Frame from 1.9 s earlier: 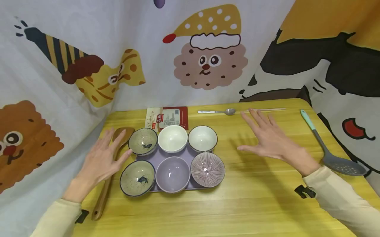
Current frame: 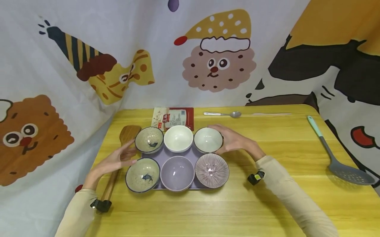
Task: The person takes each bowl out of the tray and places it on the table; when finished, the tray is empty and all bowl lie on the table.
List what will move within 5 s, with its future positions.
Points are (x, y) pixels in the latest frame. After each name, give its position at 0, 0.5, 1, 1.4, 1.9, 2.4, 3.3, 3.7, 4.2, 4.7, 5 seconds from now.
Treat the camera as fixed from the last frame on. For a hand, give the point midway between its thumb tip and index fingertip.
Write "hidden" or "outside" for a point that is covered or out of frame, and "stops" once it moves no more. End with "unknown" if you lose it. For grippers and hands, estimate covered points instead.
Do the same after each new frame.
white bowl with dark rim: (208, 140) (223, 135) (253, 141) (281, 145) (300, 138) (306, 129) (304, 124) stops
left hand: (135, 150) (134, 151) (136, 151) (139, 152) (141, 152) (145, 147) stops
right hand: (213, 141) (227, 137) (258, 144) (287, 147) (306, 141) (311, 131) (311, 127) (313, 124) (296, 129) (241, 150) (225, 164)

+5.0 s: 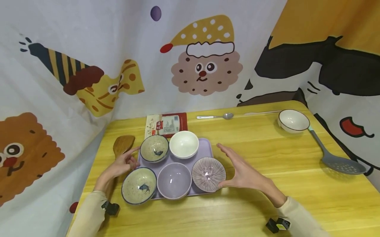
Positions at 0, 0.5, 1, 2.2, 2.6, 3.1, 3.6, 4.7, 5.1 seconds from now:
pink striped bowl: (208, 174) (209, 174) (210, 173) (232, 159) (251, 152) (271, 147) (291, 146) (308, 145) (310, 145)
right hand: (220, 166) (212, 176) (213, 175) (236, 163) (256, 156) (275, 152) (295, 150) (313, 149) (315, 148)

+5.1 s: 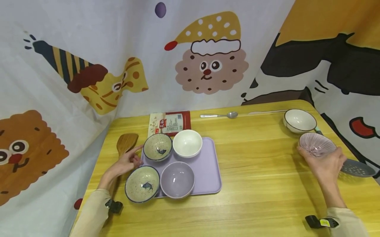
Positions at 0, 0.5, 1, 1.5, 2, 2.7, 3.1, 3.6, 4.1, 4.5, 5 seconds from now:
plain white bowl: (188, 144) (188, 144) (188, 144) (188, 144) (188, 144) (188, 144) (188, 144) (187, 143) (188, 143) (193, 137) (207, 129)
right hand: (322, 149) (322, 144) (307, 127) (274, 121) (241, 120) (203, 134) (193, 141) (189, 143) (190, 144) (197, 139) (211, 131)

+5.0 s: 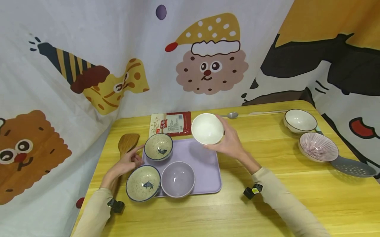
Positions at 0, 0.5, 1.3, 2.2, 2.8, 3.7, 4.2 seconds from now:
plain white bowl: (207, 129) (227, 118) (254, 112) (264, 118) (266, 120) stops
right hand: (211, 131) (230, 120) (258, 114) (268, 119) (270, 121) (259, 116) (232, 127)

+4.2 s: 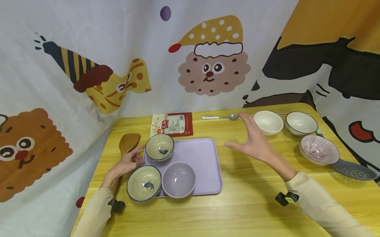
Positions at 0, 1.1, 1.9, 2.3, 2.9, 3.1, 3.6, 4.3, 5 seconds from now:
lavender bowl: (179, 180) (179, 180) (178, 180) (182, 176) (198, 165) (206, 161) (228, 153) (260, 150) (276, 150)
right hand: (234, 128) (186, 174) (181, 181) (184, 177) (200, 166) (207, 163) (230, 155) (262, 151) (281, 151)

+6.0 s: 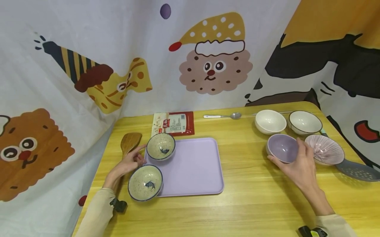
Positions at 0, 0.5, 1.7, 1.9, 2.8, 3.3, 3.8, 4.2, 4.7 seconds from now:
beige bowl with blue fish: (161, 146) (161, 146) (161, 146) (161, 146) (161, 146) (161, 146) (165, 142) (179, 133) (195, 128)
right hand: (288, 149) (283, 139) (208, 130) (198, 131) (165, 142) (163, 145) (167, 143) (181, 134) (197, 129)

